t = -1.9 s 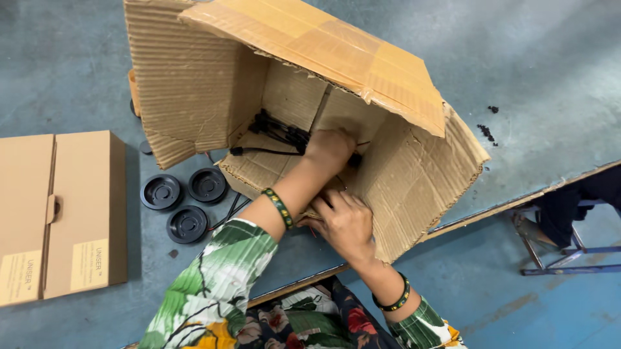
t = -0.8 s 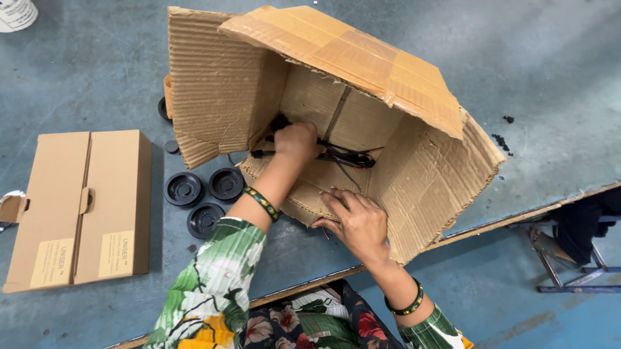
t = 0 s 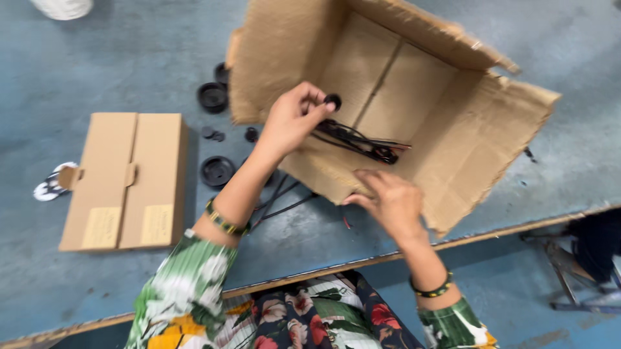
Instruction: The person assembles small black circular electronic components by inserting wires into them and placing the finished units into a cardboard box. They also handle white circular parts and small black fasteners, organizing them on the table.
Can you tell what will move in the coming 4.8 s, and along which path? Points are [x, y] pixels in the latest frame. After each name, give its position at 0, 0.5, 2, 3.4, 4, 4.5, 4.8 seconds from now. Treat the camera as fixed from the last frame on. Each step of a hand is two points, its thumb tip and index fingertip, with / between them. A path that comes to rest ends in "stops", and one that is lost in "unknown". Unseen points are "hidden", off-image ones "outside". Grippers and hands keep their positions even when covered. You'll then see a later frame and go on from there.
large open cardboard box: [378, 107] [418, 59] [395, 83] [346, 95] [346, 105] stops
handful of small black plastic discs: [332, 102] [204, 181] [271, 62] hidden hidden hidden hidden
bundle of black wires: [357, 142] [357, 142] [357, 142] [316, 108] [309, 100] [322, 96] [322, 96]
left hand: [334, 103]/[327, 100] [187, 169]/[204, 159] [275, 50]/[288, 43] [370, 145]/[388, 128] [339, 153]/[342, 154] [378, 157]/[386, 147] [382, 145]/[384, 133]
right hand: [347, 200]/[360, 171] [405, 97]/[422, 82] [352, 169]/[367, 132] [331, 206]/[340, 172] stops

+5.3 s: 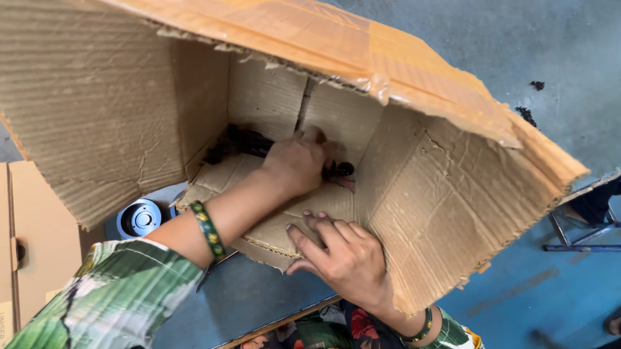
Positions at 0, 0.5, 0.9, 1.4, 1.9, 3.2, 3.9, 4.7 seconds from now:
large open cardboard box: [291, 145] [294, 146] [297, 144] [299, 140] [293, 141] [300, 133] stops
handful of small black plastic discs: hidden hidden hidden hidden hidden hidden [231, 115] [231, 148]
bundle of black wires: [250, 143] [252, 141] [310, 157] [310, 157] [289, 167] [288, 155] stops
left hand: [323, 163]/[339, 151] [320, 162]/[320, 149] [305, 121]/[308, 112] [268, 158]/[265, 124] [242, 209]/[238, 187] [273, 113]/[275, 113] [241, 77]/[254, 90] [251, 129]/[249, 132]
right hand: [290, 271]/[292, 229] [293, 268]/[294, 227] [296, 267]/[296, 225] [302, 258]/[303, 217] [302, 258]/[303, 216] [304, 253]/[305, 214] stops

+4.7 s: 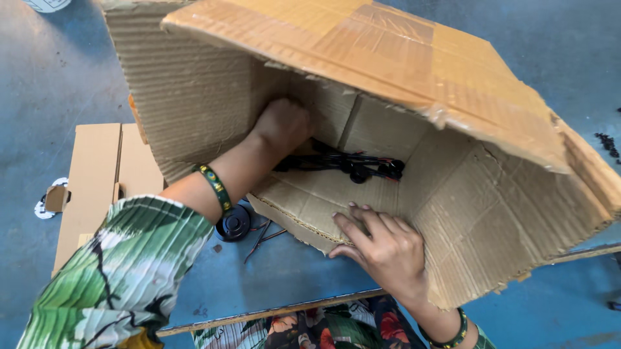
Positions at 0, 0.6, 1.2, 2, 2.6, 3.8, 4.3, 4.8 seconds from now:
large open cardboard box: [349, 141] [352, 132] [362, 135] [336, 138] [349, 141] [359, 123] [372, 86] [392, 41]
handful of small black plastic discs: [281, 147] [277, 173] [236, 199] hidden hidden hidden hidden hidden
bundle of black wires: [335, 162] [335, 162] [335, 162] [350, 152] [363, 94] [342, 98] [368, 56] outside
left hand: [299, 131]/[296, 134] [271, 158]/[285, 157] [228, 168]/[240, 193] [338, 128]/[349, 101] [344, 69]/[352, 52] [334, 151]/[346, 144] [353, 105]/[350, 96] [377, 9]/[371, 1]
right hand: [332, 254]/[339, 215] [330, 249]/[339, 213] [337, 241]/[345, 205] [329, 253]/[336, 215] [338, 269]/[344, 228] [356, 246]/[360, 203] [370, 203]/[374, 159] [396, 144]/[400, 100]

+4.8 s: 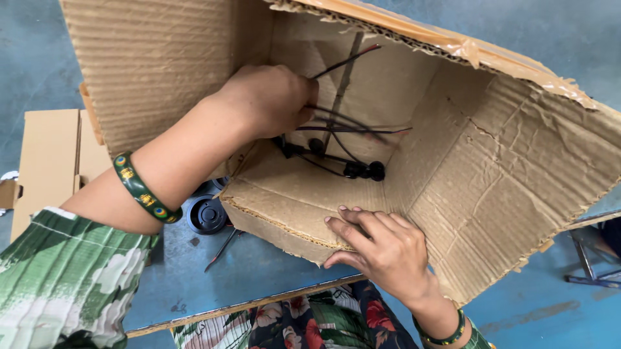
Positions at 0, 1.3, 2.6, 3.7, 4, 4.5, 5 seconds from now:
large open cardboard box: [335, 131] outside outside stops
handful of small black plastic discs: hidden [318, 102] [310, 67] [305, 76] stops
black wire with connector and red tip: hidden [403, 80] [403, 80] [389, 90] [373, 137] [369, 146] [372, 145]
left hand: [312, 115]/[308, 101] [308, 102]/[308, 86] [303, 58]/[300, 46] [324, 131]/[326, 120] [331, 133]/[333, 124] [330, 139]/[328, 125] [334, 145]/[339, 139]
right hand: [331, 263]/[334, 220] [484, 37]/[500, 28] [493, 110]/[491, 109] [380, 87]/[383, 89] [372, 147]/[374, 146] [374, 157]/[376, 156] [373, 157]/[377, 151]

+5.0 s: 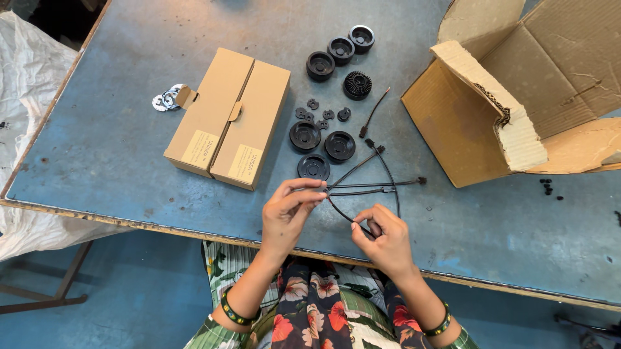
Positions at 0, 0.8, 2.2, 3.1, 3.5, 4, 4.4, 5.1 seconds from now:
black wire with connector and red tip: [346, 217] [344, 224] [359, 237] [371, 213] [380, 207] [368, 208] [367, 211] [329, 235]
small black plastic disc: [319, 190] [320, 201] [323, 217] [328, 216] [328, 221] [328, 227] stops
left hand: [315, 198]/[322, 194] [318, 208]/[315, 198] [319, 220]/[317, 209] [321, 231]/[319, 219] [327, 227]/[326, 216] [321, 221]/[320, 214] [325, 220]/[321, 214] [313, 212]/[307, 209]
right hand: [354, 227]/[361, 222] [352, 230]/[357, 226] [324, 230]/[323, 224] [331, 219]/[330, 211] [330, 223]/[332, 214] [318, 243]/[324, 206] [321, 246]/[335, 215] [326, 241]/[332, 215]

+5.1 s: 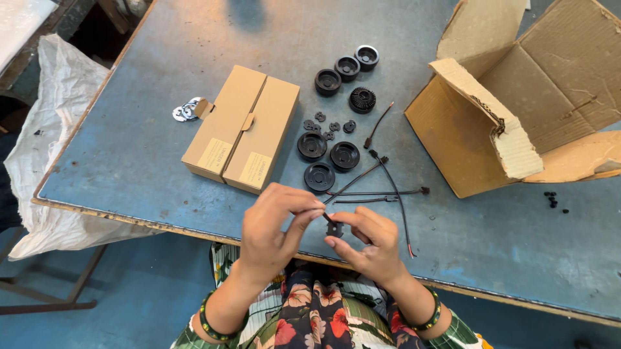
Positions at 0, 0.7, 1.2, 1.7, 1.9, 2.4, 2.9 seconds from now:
black wire with connector and red tip: [328, 219] [315, 197] [302, 199] [302, 221] [317, 216] [337, 229] [341, 231]
small black plastic disc: [334, 230] [335, 217] [291, 216] hidden hidden hidden hidden
tiny black grommet: hidden hidden [362, 210] [363, 213] [363, 208] [377, 215] [376, 224]
left hand: [316, 209]/[311, 204] [293, 168]/[295, 154] [289, 174]/[291, 161] [305, 198]/[303, 190] [319, 212]/[322, 202] [356, 234]/[359, 225] [359, 231]/[356, 225]
right hand: [328, 241]/[335, 215] [339, 218]/[335, 202] [366, 210]/[348, 195] [366, 214]/[363, 202] [372, 214]/[367, 206] [383, 219]/[381, 209] [378, 231]/[393, 215]

